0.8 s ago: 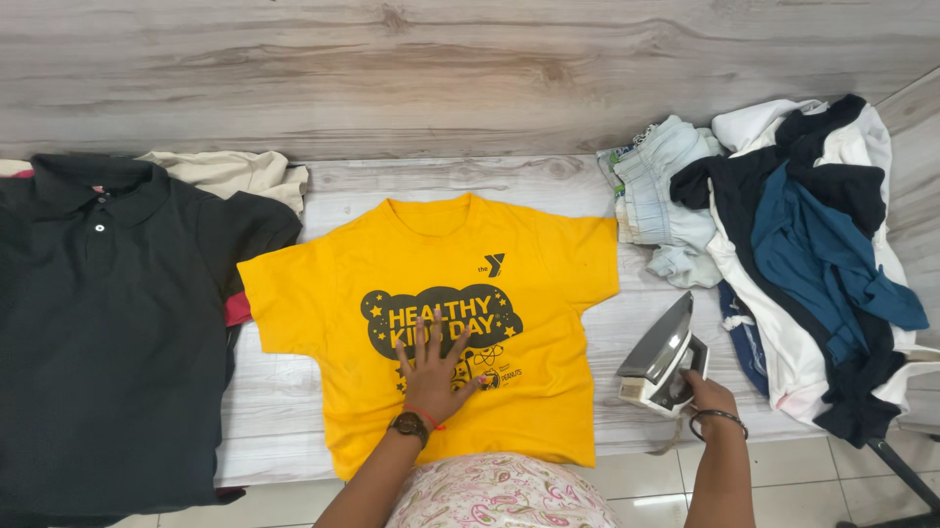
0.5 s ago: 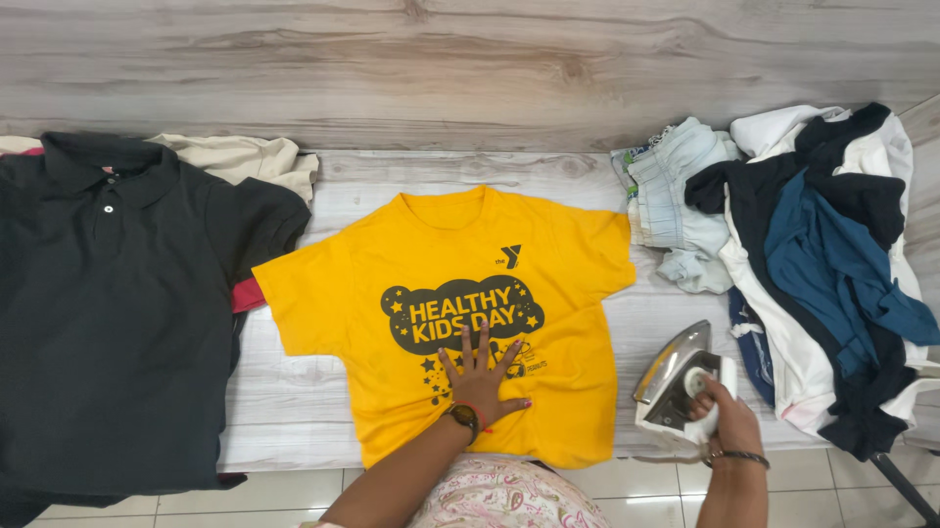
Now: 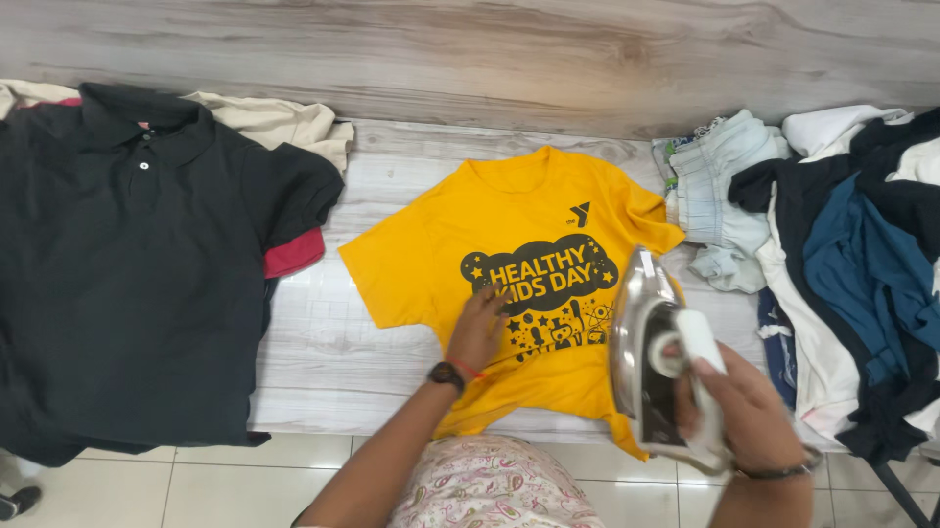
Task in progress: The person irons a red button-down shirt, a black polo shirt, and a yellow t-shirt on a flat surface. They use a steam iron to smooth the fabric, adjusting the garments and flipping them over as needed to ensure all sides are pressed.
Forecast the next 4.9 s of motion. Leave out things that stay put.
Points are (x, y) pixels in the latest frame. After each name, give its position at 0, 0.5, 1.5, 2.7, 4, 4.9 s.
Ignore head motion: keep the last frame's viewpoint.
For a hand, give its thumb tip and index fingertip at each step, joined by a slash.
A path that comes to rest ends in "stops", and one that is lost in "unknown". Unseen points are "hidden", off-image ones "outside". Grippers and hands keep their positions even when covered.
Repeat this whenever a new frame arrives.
steam iron: (664, 364) (412, 285) (480, 249) (439, 251) (522, 313) (615, 265)
yellow printed t-shirt: (532, 286) (534, 283) (513, 274) (506, 290) (471, 279) (453, 311)
left hand: (500, 318)/(505, 293) (401, 326)/(354, 257) (371, 336)/(342, 258) (404, 319)/(402, 227) (474, 284)/(452, 238) (445, 357)/(419, 296)
right hand: (692, 362)/(663, 355) (389, 272)/(411, 279) (475, 226)/(491, 250) (431, 228)/(453, 237) (508, 303)/(519, 322) (624, 235)/(630, 260)

